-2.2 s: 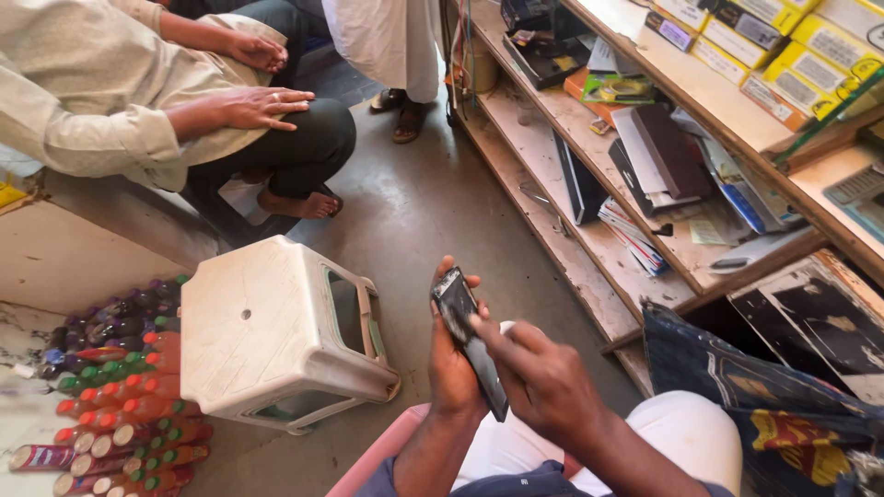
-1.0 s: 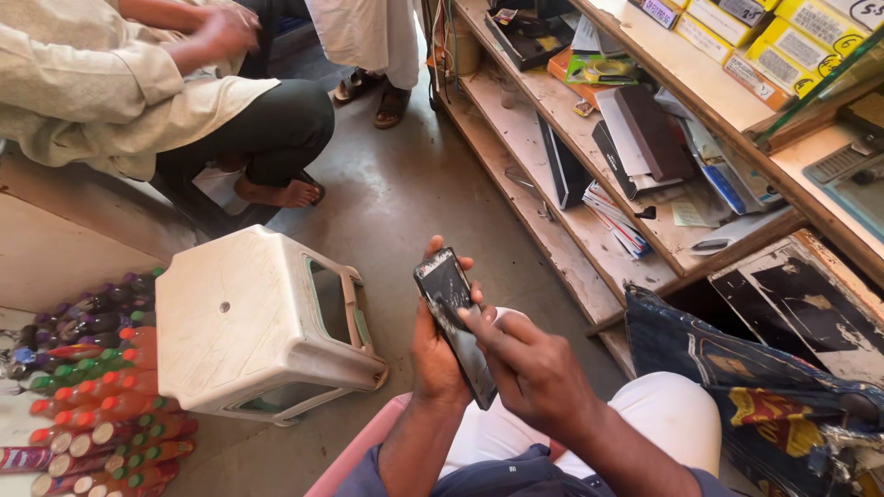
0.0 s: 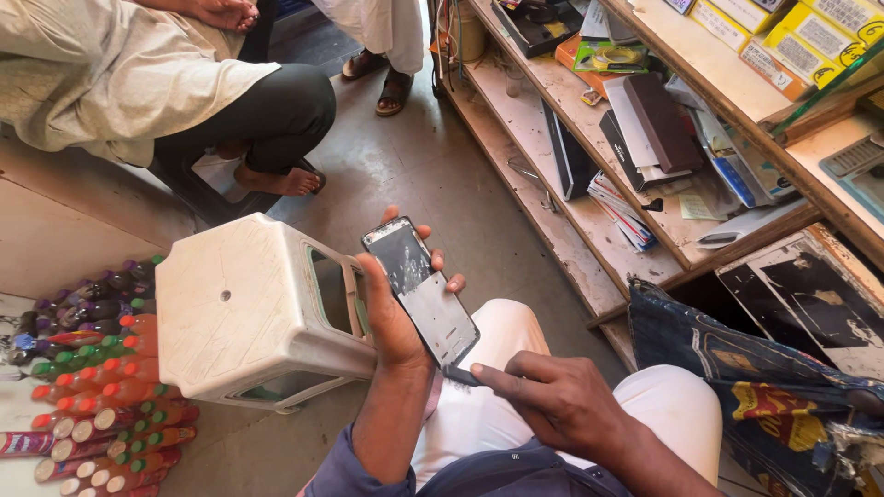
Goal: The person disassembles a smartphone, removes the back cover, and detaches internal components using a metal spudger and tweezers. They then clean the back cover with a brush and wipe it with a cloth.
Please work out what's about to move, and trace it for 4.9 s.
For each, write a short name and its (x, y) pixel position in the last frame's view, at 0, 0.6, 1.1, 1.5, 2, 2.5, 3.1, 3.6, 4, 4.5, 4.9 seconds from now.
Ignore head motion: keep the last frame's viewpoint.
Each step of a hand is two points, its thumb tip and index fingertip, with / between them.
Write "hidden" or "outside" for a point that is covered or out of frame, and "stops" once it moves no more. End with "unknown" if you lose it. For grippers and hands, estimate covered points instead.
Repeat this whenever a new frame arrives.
smartphone frame with worn black and silver panel: (420, 293) (411, 290) (417, 288) (414, 288) (440, 339) (488, 439) (507, 449) (515, 446) (522, 444) (528, 441) (523, 418)
small black cleaning brush: (470, 377) (482, 357) (496, 341) (474, 370) (532, 385) (543, 460) (556, 365) (564, 361) (617, 335) (572, 381) (608, 333)
left hand: (355, 262)/(389, 211) (352, 260)/(373, 207) (357, 260)/(377, 207) (351, 259)/(374, 208) (382, 290)/(416, 249) (448, 364)/(489, 342) (481, 369)/(527, 348) (487, 371)/(534, 349) (499, 365)/(551, 352) (500, 366)/(553, 352) (492, 355)/(538, 338)
right hand: (515, 390)/(481, 367) (518, 370)/(492, 345) (520, 368)/(493, 343) (518, 370)/(493, 354) (565, 394)/(542, 373) (584, 455)/(553, 446) (595, 376)/(566, 365) (600, 366)/(581, 350) (646, 355)/(631, 339) (624, 370)/(603, 360) (629, 360)/(614, 350)

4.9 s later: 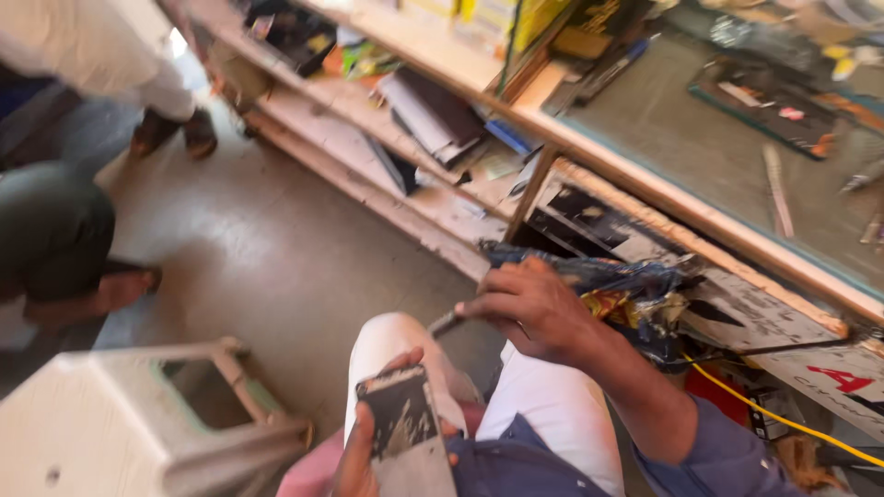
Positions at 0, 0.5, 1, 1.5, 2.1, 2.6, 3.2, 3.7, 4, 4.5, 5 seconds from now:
smartphone frame with worn black and silver panel: (406, 439) (415, 457) (406, 462) (401, 463) (371, 415) (343, 373) (330, 372) (349, 356) (408, 322) (498, 274) (495, 287)
small black cleaning brush: (450, 320) (452, 370) (473, 405) (458, 432) (440, 403) (432, 416) (458, 368) (485, 312) (693, 325) (881, 277) outside
left hand: (348, 400)/(398, 352) (363, 401)/(409, 356) (348, 407)/(396, 358) (338, 416)/(388, 356) (307, 404)/(346, 326) (279, 366)/(301, 292) (265, 365)/(282, 292) (286, 349)/(299, 284) (356, 314)/(392, 257) (464, 247)/(492, 208) (459, 264)/(491, 226)
right hand: (477, 335)/(461, 333) (490, 358)/(470, 351) (499, 417)/(464, 418) (490, 423)/(464, 418) (479, 405)/(449, 398) (455, 414)/(435, 408) (491, 375)/(471, 362) (535, 341)/(509, 310) (673, 326)/(681, 303) outside outside

